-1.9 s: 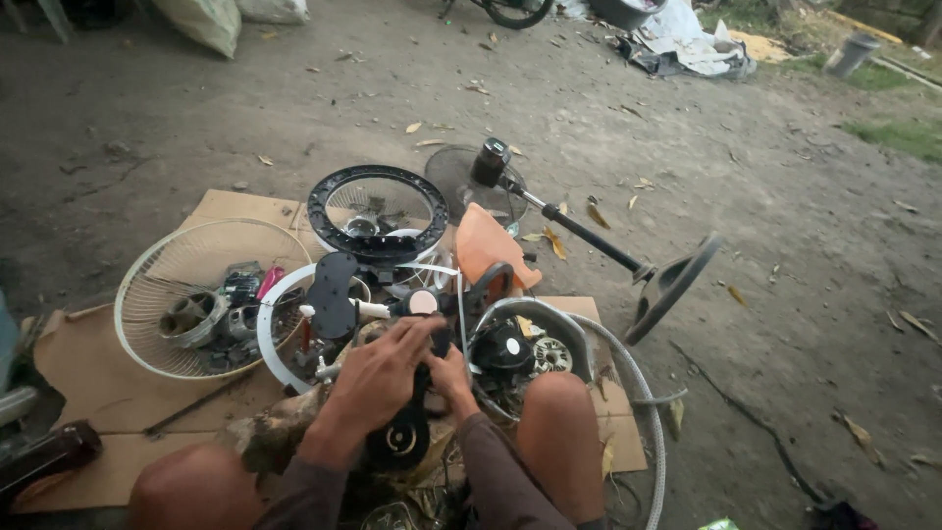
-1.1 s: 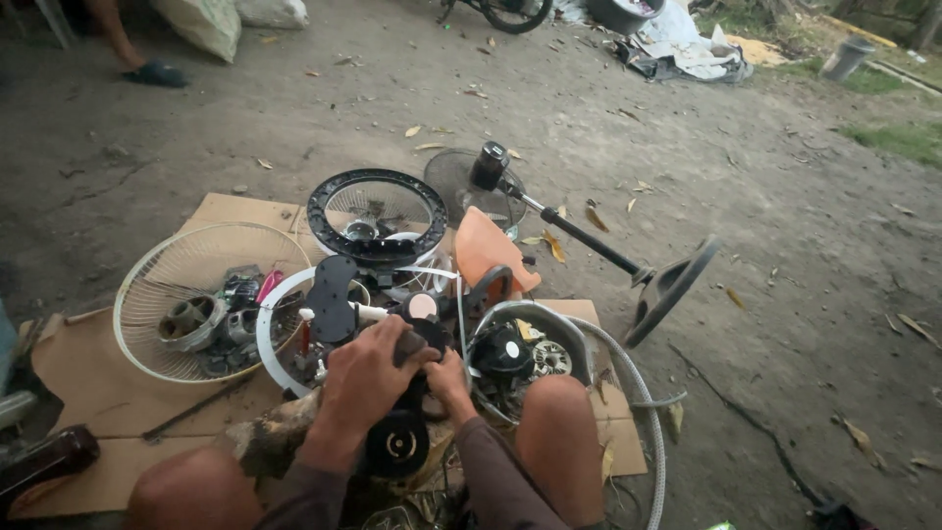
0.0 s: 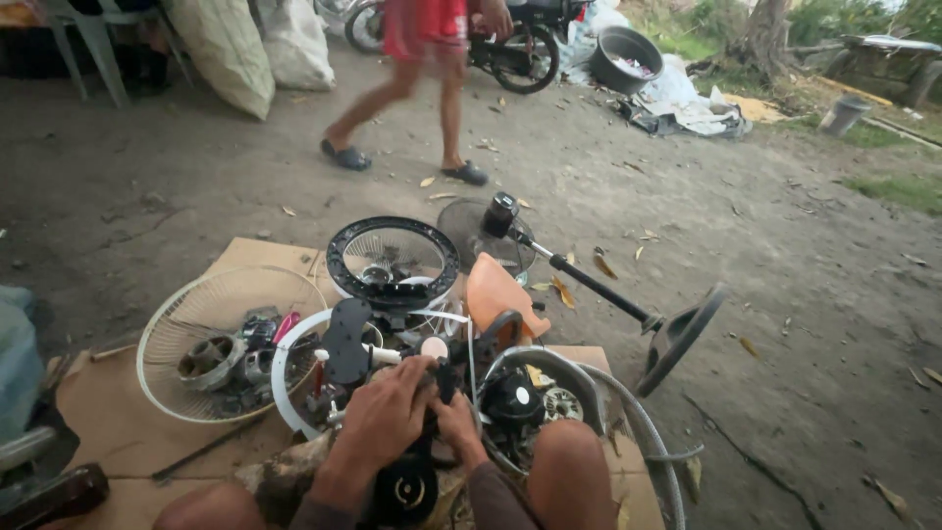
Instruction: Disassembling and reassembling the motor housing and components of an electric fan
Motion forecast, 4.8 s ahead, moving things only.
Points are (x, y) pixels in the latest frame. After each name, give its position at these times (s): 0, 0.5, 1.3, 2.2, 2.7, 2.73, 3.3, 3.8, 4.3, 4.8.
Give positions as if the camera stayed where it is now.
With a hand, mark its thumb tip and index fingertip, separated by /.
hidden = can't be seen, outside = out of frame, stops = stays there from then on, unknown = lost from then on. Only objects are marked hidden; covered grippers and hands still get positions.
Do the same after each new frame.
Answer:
screwdriver: hidden hidden hidden hidden hidden hidden (417, 390) (408, 408) (410, 422) (407, 419)
left hand: (430, 391)/(429, 365) (436, 398)/(435, 376) (431, 395)/(432, 373) (439, 400)/(434, 375) (444, 399)/(439, 380) (443, 401)/(437, 379) (419, 403)/(415, 369) (395, 422)/(392, 399) (402, 445)/(382, 429) (392, 435)/(378, 415)

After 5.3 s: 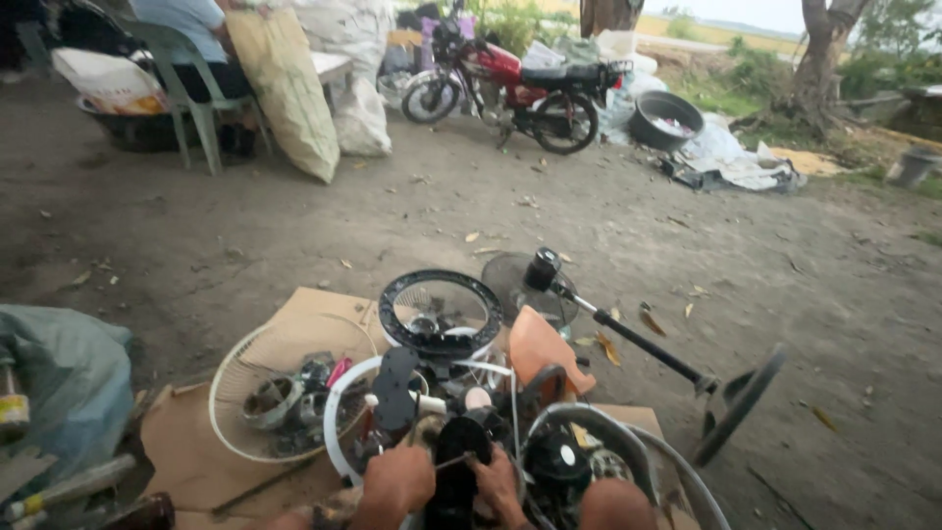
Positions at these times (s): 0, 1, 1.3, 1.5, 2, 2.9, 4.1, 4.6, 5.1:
black plastic fan motor housing: (456, 474) (536, 390) (530, 389) (530, 391) (530, 396) stops
screwdriver: (440, 465) (490, 410) (488, 412) (480, 409) (478, 413) (479, 420) stops
left hand: (422, 473)/(414, 474) (473, 425)/(456, 426) (478, 447)/(457, 406) (463, 422)/(448, 422) (464, 425)/(450, 424) (476, 454)/(454, 415) (463, 442)/(446, 421) (462, 448)/(441, 416) (477, 451)/(442, 411)
right hand: (471, 456)/(479, 451) (542, 377)/(553, 365) (540, 379)/(550, 372) (538, 380)/(549, 374) (534, 384)/(543, 372) (531, 386)/(539, 379) (529, 387)/(536, 374) stops

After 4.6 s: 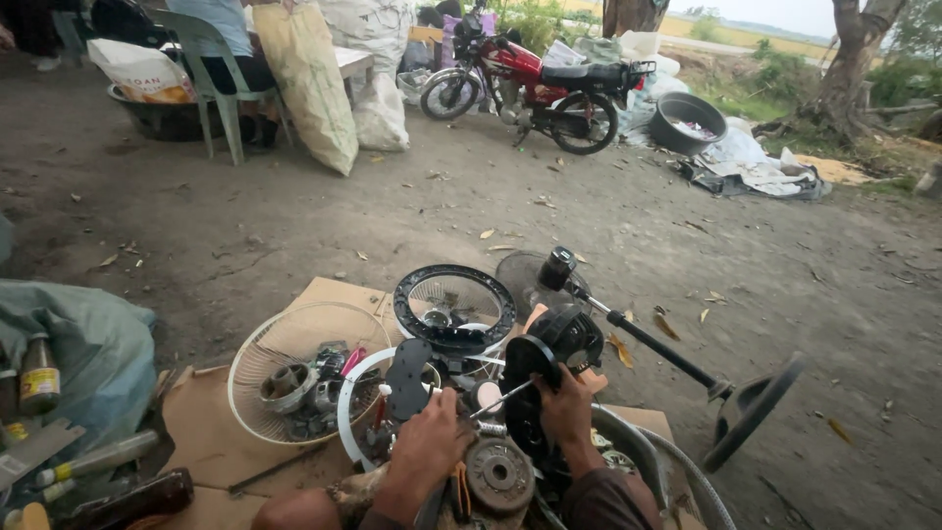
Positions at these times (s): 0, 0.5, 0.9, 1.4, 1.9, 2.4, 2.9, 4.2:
black plastic fan motor housing: (534, 395) (534, 392) (532, 391) (531, 388) (514, 412) (492, 444) (485, 466) (462, 464)
screwdriver: (483, 409) (484, 412) (484, 409) (483, 409) (487, 423) (463, 436) (456, 438) (492, 400)
left hand: (472, 437)/(451, 405) (486, 441)/(453, 400) (473, 425)/(459, 422) (469, 425)/(455, 412) (477, 442)/(475, 434) (460, 454)/(448, 445) (436, 449)/(428, 454) (474, 420)/(474, 404)
right hand: (538, 381)/(546, 369) (536, 380)/(543, 368) (535, 380)/(543, 367) (532, 380)/(539, 368) (523, 389)/(528, 375) (501, 414)/(504, 401) (492, 431)/(495, 422) (474, 430)/(474, 417)

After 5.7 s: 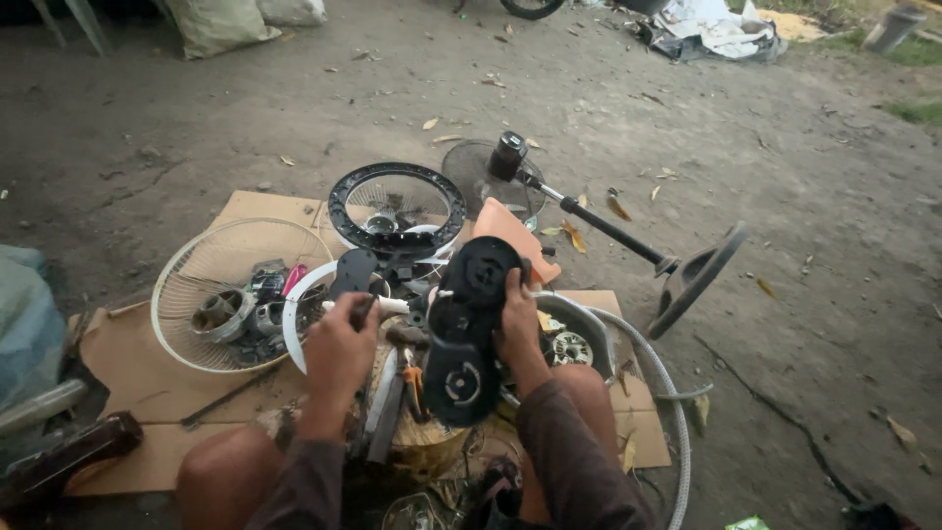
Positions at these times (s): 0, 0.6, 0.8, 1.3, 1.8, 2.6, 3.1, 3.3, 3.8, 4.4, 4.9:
black plastic fan motor housing: (469, 327) (438, 337) (421, 321) (414, 330) (432, 302) (419, 275) (443, 258) (442, 261) (454, 266) stops
screwdriver: (362, 309) (395, 328) (398, 316) (400, 316) (368, 315) (370, 282) (453, 321) (427, 303) (432, 289) (428, 288) (455, 318)
left hand: (378, 308)/(371, 303) (420, 337)/(409, 312) (402, 335)/(403, 313) (385, 330)/(390, 323) (379, 330)/(365, 305) (392, 331)/(376, 290) (430, 363)/(449, 323) (422, 353)/(418, 313) (413, 345)/(401, 301) (408, 331)/(408, 297) (442, 356)/(436, 344)
right hand: (497, 282)/(500, 271) (478, 281)/(466, 289) (461, 297)/(468, 279) (433, 337)/(458, 289) (449, 318)/(474, 289) (486, 287)/(495, 275) (506, 288)/(513, 272) (504, 286)/(518, 272) (495, 285)/(523, 272) (503, 290)/(519, 273) (502, 290)/(517, 274)

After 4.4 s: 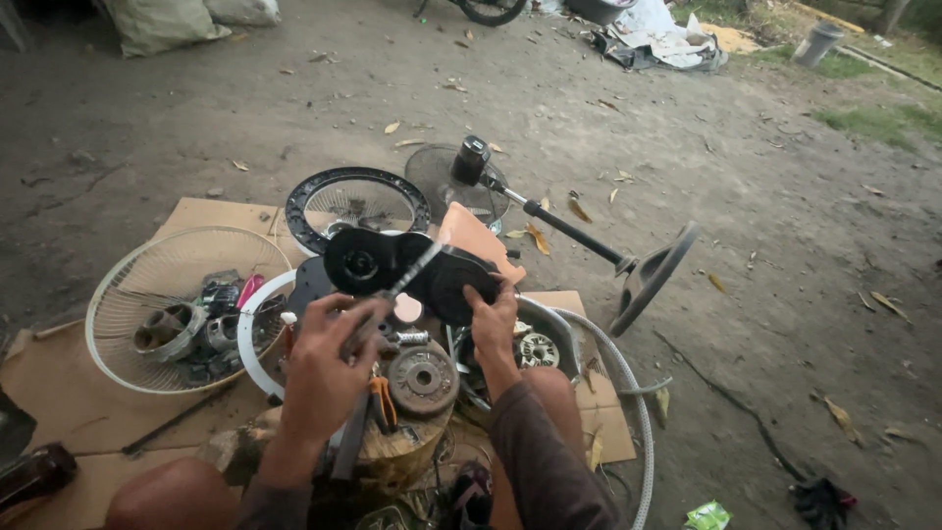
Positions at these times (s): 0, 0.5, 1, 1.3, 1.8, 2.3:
screwdriver: (391, 293) (419, 322) (421, 326) (438, 331) (458, 345) (460, 348)
left hand: (372, 338)/(370, 302) (407, 361)/(400, 349) (411, 365)/(403, 359) (434, 383)/(437, 373) (466, 420)/(483, 400) (474, 427)/(482, 417)

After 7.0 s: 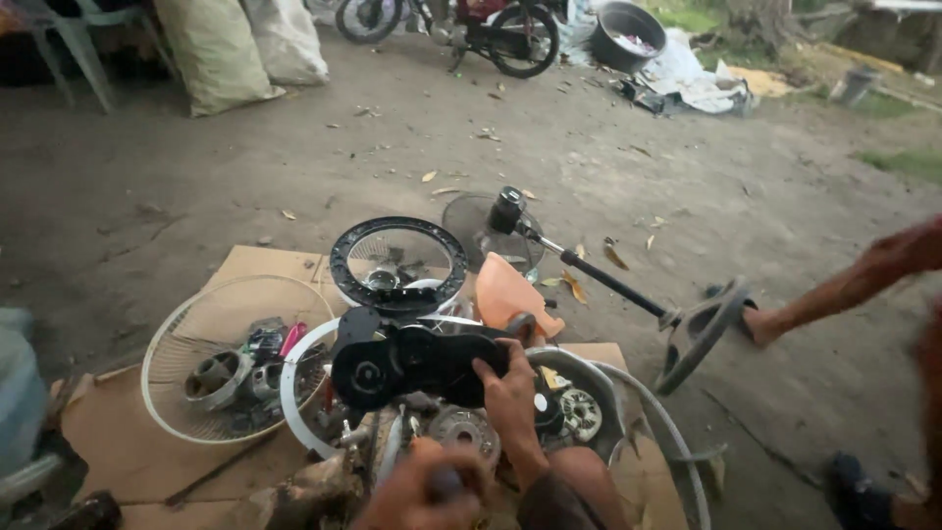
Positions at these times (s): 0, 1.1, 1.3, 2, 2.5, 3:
black plastic fan motor housing: (419, 364) (427, 389) (426, 387) (431, 376) (410, 360) (436, 335)
screwdriver: (443, 477) hidden hidden hidden (327, 380) (328, 435)
left hand: (471, 512)/(482, 505) (360, 390)/(349, 380) (356, 399)/(346, 399) (357, 385)/(323, 382) (344, 379)/(319, 342) (337, 415)/(361, 407)
right hand: (479, 366)/(490, 344) (479, 397)/(490, 371) (481, 386)/(488, 365) (493, 391)/(505, 369) (474, 393)/(480, 368) (485, 370)/(493, 346)

